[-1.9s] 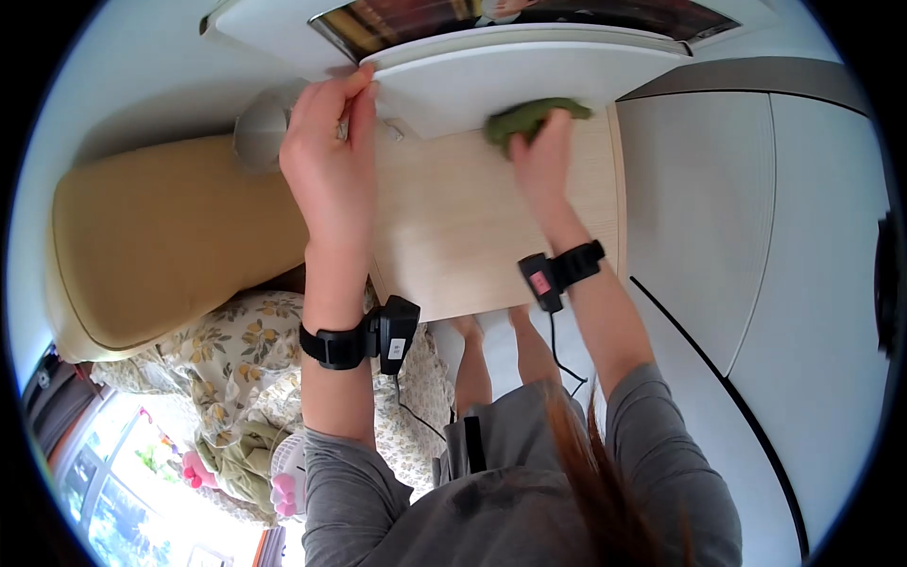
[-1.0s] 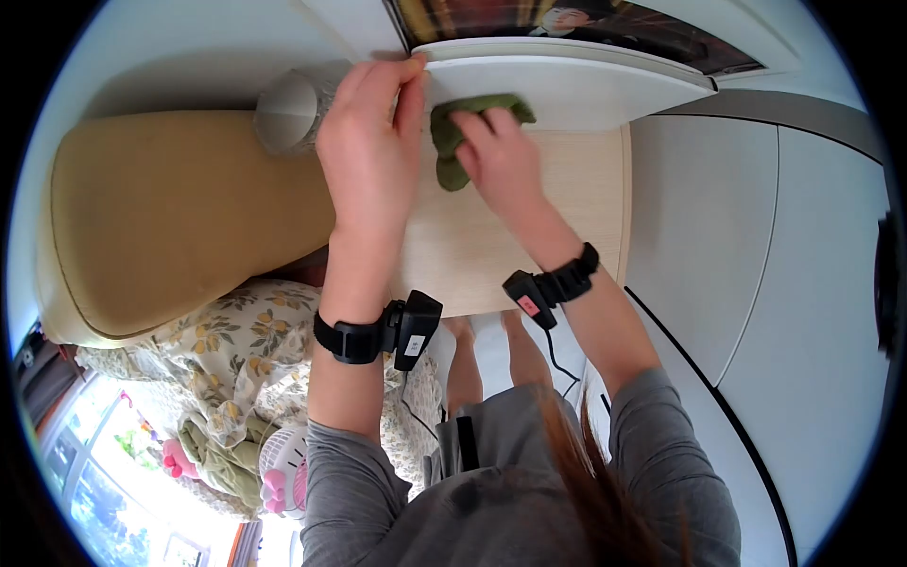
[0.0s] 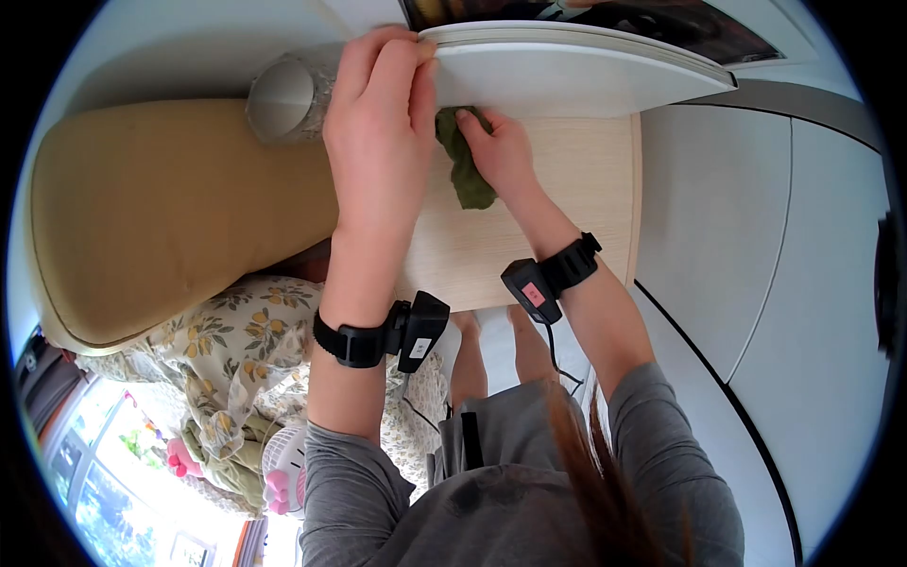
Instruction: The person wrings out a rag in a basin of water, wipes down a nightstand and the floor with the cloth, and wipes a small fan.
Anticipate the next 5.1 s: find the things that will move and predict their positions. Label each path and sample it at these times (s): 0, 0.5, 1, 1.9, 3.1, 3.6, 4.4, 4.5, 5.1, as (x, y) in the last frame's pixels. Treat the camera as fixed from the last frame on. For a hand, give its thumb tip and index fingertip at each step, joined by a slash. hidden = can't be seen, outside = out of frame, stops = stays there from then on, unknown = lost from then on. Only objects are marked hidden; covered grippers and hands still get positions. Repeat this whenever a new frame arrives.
green cleaning cloth: (463, 159) (465, 153) (477, 164) (482, 142) (684, 95) outside (778, 24) (811, 70) hidden
left hand: (424, 61)/(424, 45) (425, 49)/(420, 40) (432, 57)/(426, 47) (436, 51)/(434, 38) (437, 54)/(435, 42) (387, 74)/(355, 41) outside outside unknown
right hand: (460, 109)/(463, 117) (459, 101)/(464, 107) (469, 106)/(469, 117) (482, 85)/(476, 102) (690, 85)/(710, 68) (496, 38)/outside (715, 13)/outside (788, 62)/(793, 46) unknown

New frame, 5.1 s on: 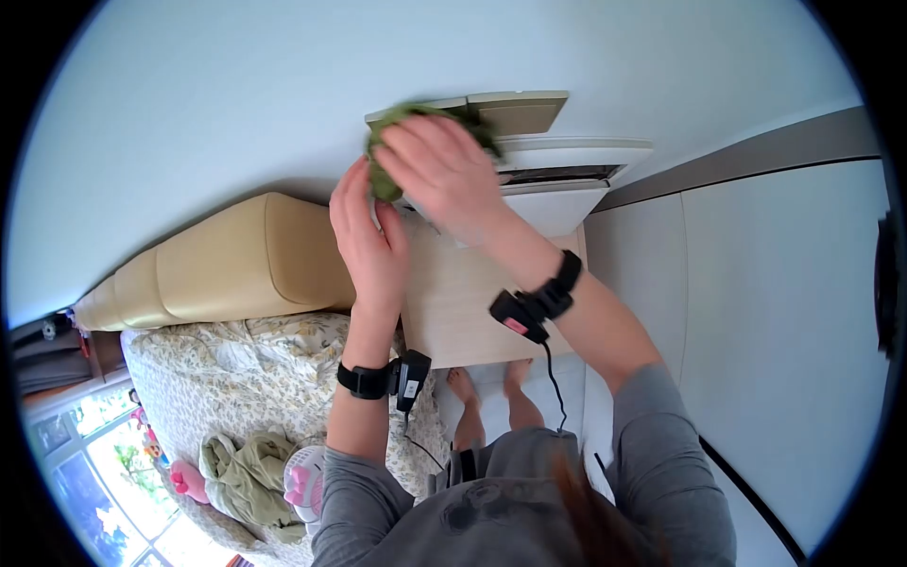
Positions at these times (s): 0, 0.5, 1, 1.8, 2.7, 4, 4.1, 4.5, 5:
green cleaning cloth: (418, 137) (572, 135) (410, 129) (424, 270) (539, 321) (524, 332) (472, 337) (492, 332) (465, 329)
left hand: (378, 192)/(371, 159) (358, 201)/(345, 168) (366, 229)/(351, 197) (425, 368)/(417, 351) (455, 364)/(450, 347) (446, 402)/(441, 392) (445, 394)/(439, 385) (446, 360)/(440, 352) (444, 349)/(441, 343)
right hand: (429, 171)/(416, 146) (575, 131)/(557, 105) (404, 156)/(379, 137) (418, 295)/(410, 270) (539, 339)/(547, 320) (503, 330)/(508, 321) (464, 339)/(463, 326) (491, 336)/(491, 325) (449, 340)/(445, 331)

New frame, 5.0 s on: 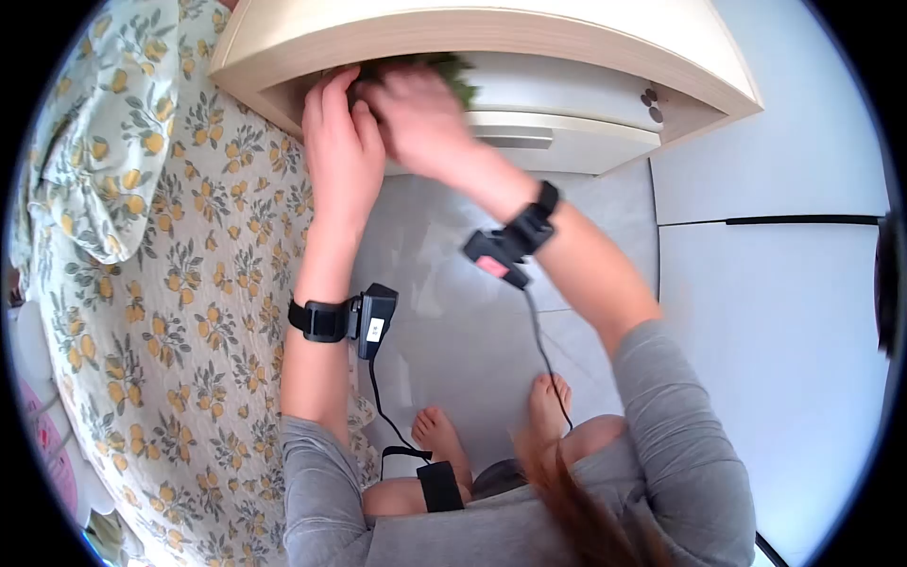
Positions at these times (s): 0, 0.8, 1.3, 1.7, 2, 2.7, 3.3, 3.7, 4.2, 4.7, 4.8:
green cleaning cloth: (432, 78) (288, 117) (307, 96) (310, 141) (398, 97) (415, 69) (402, 104) (450, 128) (533, 141) (647, 178) (630, 155)
left hand: (359, 98)/(351, 67) (255, 167)/(219, 149) (257, 160)/(240, 134) (264, 151)/(249, 124) (259, 162)/(247, 133) (263, 119)/(253, 101) (257, 123)/(253, 101) (272, 124)/(254, 101) (418, 124)/(402, 80) (395, 147)/(383, 111) (350, 152)/(335, 127)
right hand: (385, 114)/(376, 82) (342, 131)/(304, 95) (325, 109)/(319, 70) (336, 155)/(322, 116) (409, 72)/(428, 46) (315, 51)/(321, 37) (321, 124)/(322, 104) (384, 140)/(386, 132) (488, 142)/(485, 132) (652, 148)/(657, 139) (629, 134)/(641, 122)

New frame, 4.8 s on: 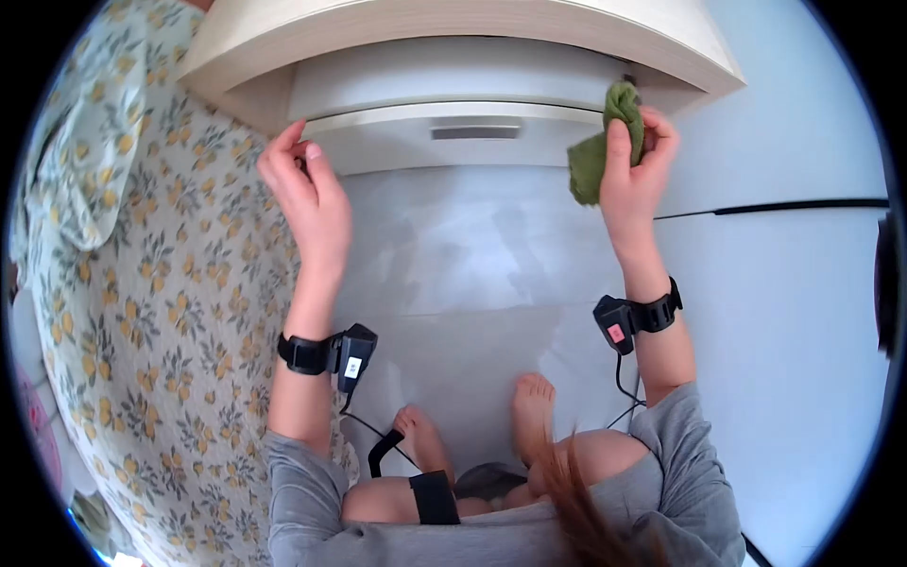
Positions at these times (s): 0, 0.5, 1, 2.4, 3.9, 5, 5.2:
green cleaning cloth: (605, 142) (344, 119) (401, 142) (544, 155) (442, 178) (613, 191) (590, 165)
left hand: (315, 145)/(302, 121) (276, 174)/(253, 152) (279, 171)/(257, 150) (356, 149)/(350, 119) (307, 158)/(299, 135) (371, 151)/(374, 123) (377, 153)/(382, 128)
right hand: (603, 119)/(617, 107) (346, 160)/(311, 146) (409, 161)/(374, 148) (536, 176)/(513, 155) (462, 168)/(465, 147) (622, 172)/(638, 156) (585, 158)/(609, 138)

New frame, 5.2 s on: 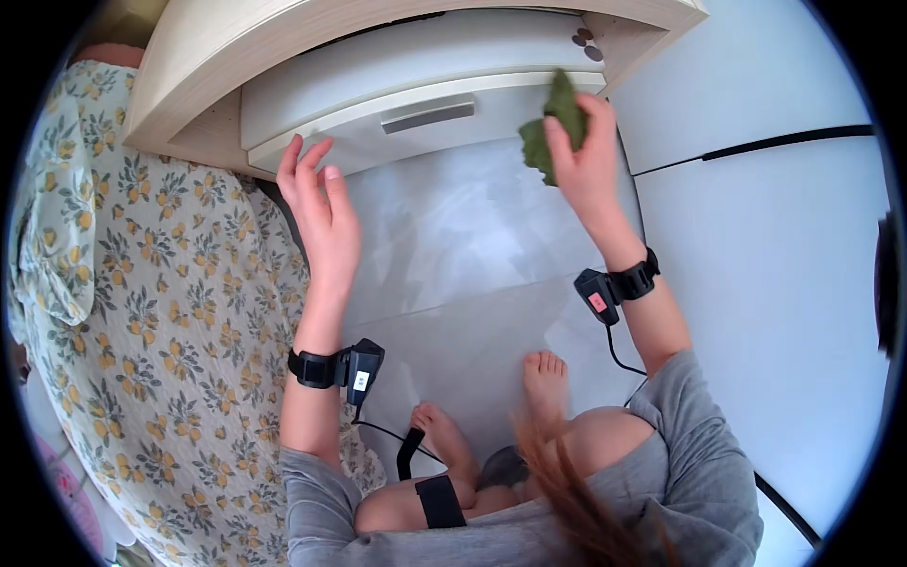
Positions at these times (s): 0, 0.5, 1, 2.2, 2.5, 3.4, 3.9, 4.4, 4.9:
green cleaning cloth: (553, 128) (438, 113) (520, 168) (390, 111) (589, 115) (684, 78) (582, 116) (481, 145) (477, 142)
left hand: (328, 164)/(328, 137) (319, 168)/(321, 143) (344, 154)/(347, 136) (381, 135)/(379, 120) (378, 140)/(376, 117) (380, 147)/(378, 118) (381, 145)/(375, 114) (366, 161)/(367, 135) (304, 168)/(305, 147)
right hand: (545, 122)/(567, 96) (457, 125)/(438, 102) (514, 115)/(522, 105) (408, 131)/(409, 118) (583, 85)/(587, 71) (706, 66)/(720, 64) (598, 97)/(621, 82) (503, 132)/(533, 121) (472, 140)/(494, 121)

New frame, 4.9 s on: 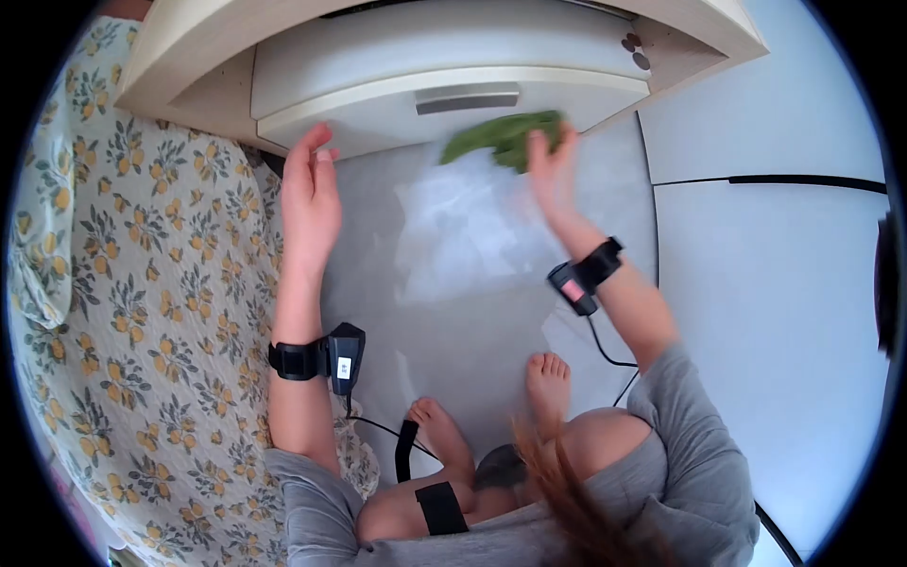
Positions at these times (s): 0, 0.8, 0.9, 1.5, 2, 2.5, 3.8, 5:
green cleaning cloth: (507, 139) (538, 153) (536, 159) (562, 136) (284, 167) (388, 185) (435, 171) (324, 199)
left hand: (322, 151)/(324, 127) (370, 144)/(374, 120) (373, 148)/(378, 125) (302, 172)/(296, 148) (263, 181)/(246, 162) (248, 192)/(246, 167) (261, 176)/(259, 155) (249, 186)/(259, 162)
right hand: (503, 137)/(526, 119) (561, 118)/(564, 118) (555, 125)/(559, 125) (585, 118)/(602, 105) (306, 188)/(287, 154) (369, 180)/(373, 167) (371, 185)/(383, 153) (339, 211)/(309, 198)

